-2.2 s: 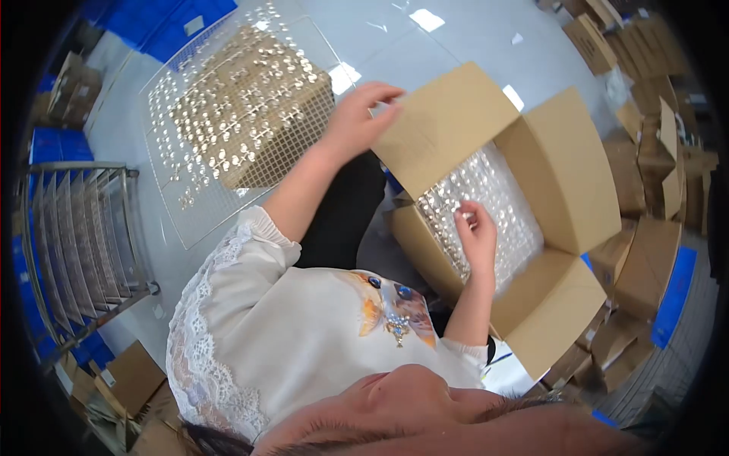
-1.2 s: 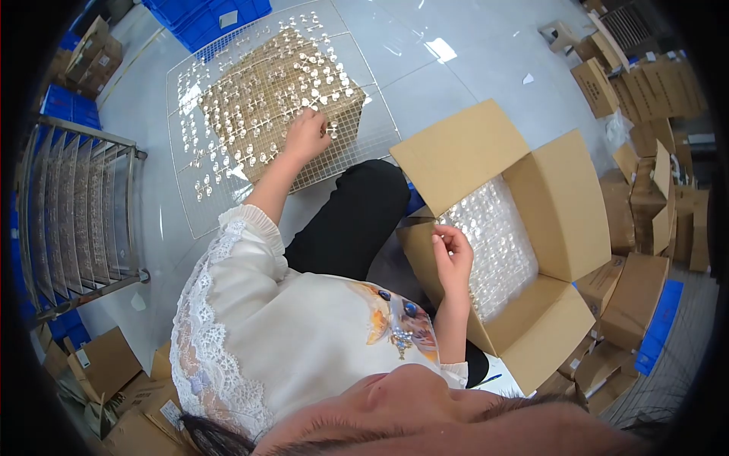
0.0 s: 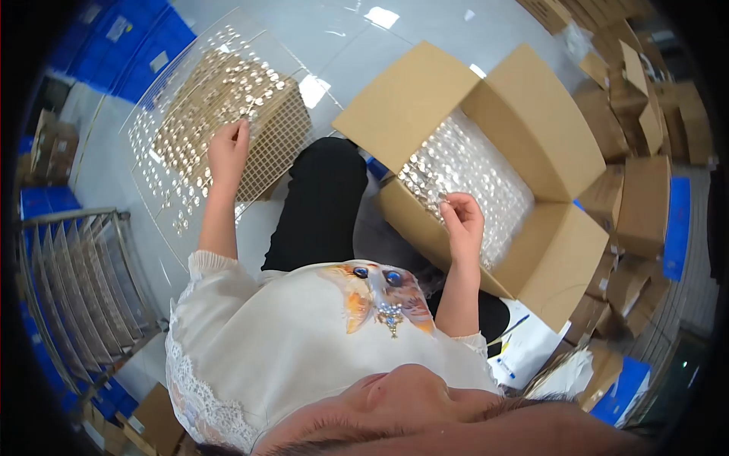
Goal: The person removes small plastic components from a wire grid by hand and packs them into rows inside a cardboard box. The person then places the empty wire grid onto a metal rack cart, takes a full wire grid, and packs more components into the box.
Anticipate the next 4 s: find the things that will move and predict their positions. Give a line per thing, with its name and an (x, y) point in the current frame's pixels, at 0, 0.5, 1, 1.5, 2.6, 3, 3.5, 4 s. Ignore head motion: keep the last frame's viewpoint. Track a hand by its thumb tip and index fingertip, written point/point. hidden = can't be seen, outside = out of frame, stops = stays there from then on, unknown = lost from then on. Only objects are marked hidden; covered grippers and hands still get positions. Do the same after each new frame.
small shiny plastic component cluster: (447, 205) (436, 190) (450, 199) (448, 194) (444, 187) (443, 187) (439, 188) hidden
left hand: (249, 128)/(250, 134) (414, 179)/(422, 172) (436, 205)/(442, 188) (434, 175)/(440, 165) (438, 180)/(444, 170) (438, 180)/(444, 171) (439, 182)/(443, 172) (329, 157)/(329, 139)
right hand: (442, 207)/(445, 197) (449, 204)/(455, 196) (459, 204)/(466, 192) (452, 197)/(452, 193) (448, 192)/(452, 188) (448, 192)/(452, 187) (444, 192)/(448, 188) (459, 179)/(461, 168)

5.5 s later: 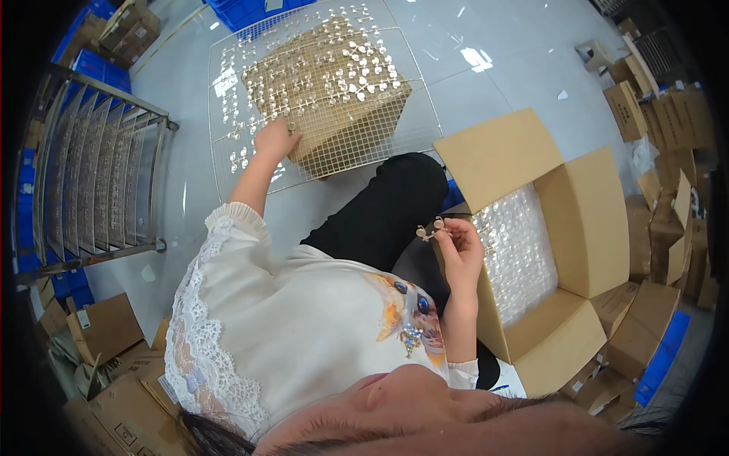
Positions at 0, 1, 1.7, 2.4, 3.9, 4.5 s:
small shiny plastic component cluster: (431, 230) (481, 243) (524, 257) (503, 261) (496, 245) (496, 242)
left hand: (298, 133)/(285, 129) (469, 243)/(478, 237) (497, 245)/(506, 237) (497, 243)/(506, 237) unknown
right hand: (437, 234)/(442, 226) (491, 252)/(498, 248) (523, 262)/(524, 257) (504, 267)/(507, 264) (497, 250)/(501, 245) (498, 248)/(501, 241)

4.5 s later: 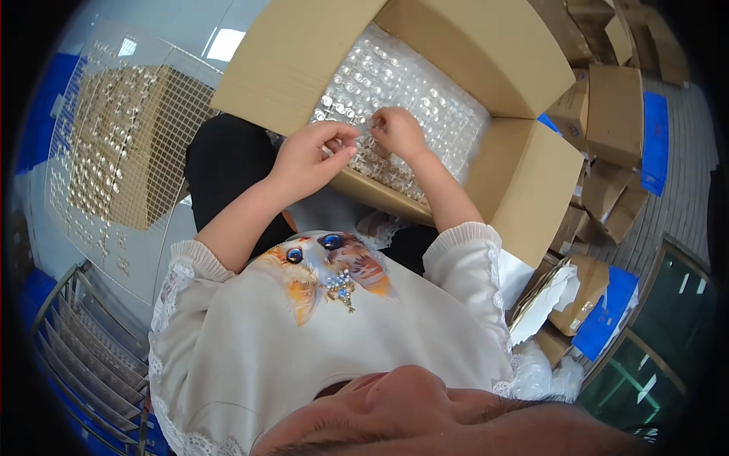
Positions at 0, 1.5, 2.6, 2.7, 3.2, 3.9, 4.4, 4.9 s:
small shiny plastic component cluster: hidden (156, 241) (288, 232) (307, 241) (361, 110) (392, 120) (434, 139) hidden
plastic sprue with four round caps: hidden (113, 300) (105, 248) (105, 243) (449, 46) (427, 47) (444, 78) (452, 97)
left hand: (346, 153)/(354, 139) (140, 246)/(150, 241) (110, 255)/(108, 252) (105, 240)/(105, 229) (368, 29)/(389, 12) (386, 60)/(401, 45) (406, 88)/(420, 74) (415, 109)/(429, 92)
right hand: (380, 130)/(379, 119) (207, 271)/(190, 271) (295, 238)/(292, 222) (313, 246)/(309, 231) (360, 116)/(358, 111) (388, 125)/(387, 122) (429, 139)/(429, 131) (445, 101)/(456, 89)

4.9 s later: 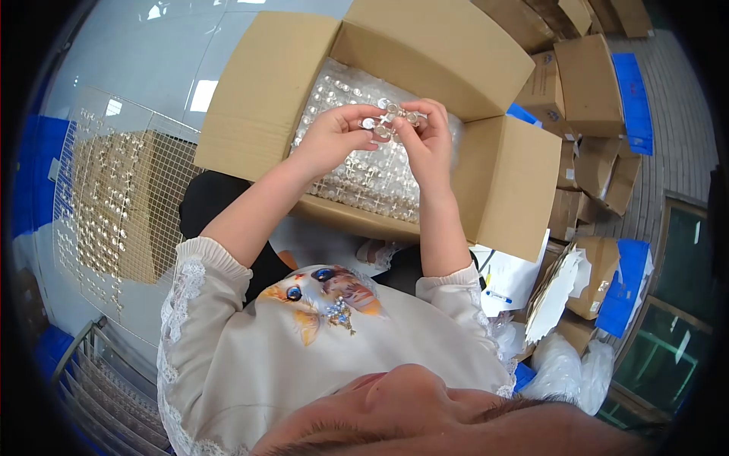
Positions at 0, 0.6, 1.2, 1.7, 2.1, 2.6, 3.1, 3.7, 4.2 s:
plastic sprue with four round caps: (385, 120) (389, 121) (382, 121) (396, 174) (393, 172) (386, 171) (383, 171) (381, 172) hidden
left hand: (370, 136)/(381, 116) (369, 125)/(382, 116) (376, 138)/(382, 121) (376, 148)/(377, 127) (375, 154)/(377, 134) stops
right hand: (396, 122)/(403, 108) (396, 123)/(404, 110) (392, 122)/(395, 110) (399, 178)/(398, 172) (397, 178)/(399, 170) (394, 178)/(395, 174) (389, 174)/(390, 171) (389, 177)/(390, 171) (376, 174)/(376, 167)

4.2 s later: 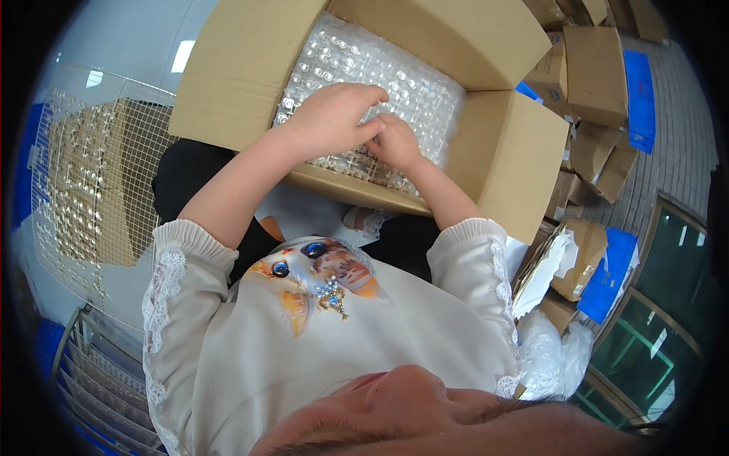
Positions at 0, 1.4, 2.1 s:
small shiny plastic component cluster: hidden (88, 160) (221, 208)
left hand: (373, 124)/(378, 100) (99, 166)/(98, 170) (114, 121)/(103, 125)
right hand: (372, 140)/(372, 132) (261, 203)/(253, 196) (235, 199)/(229, 191)

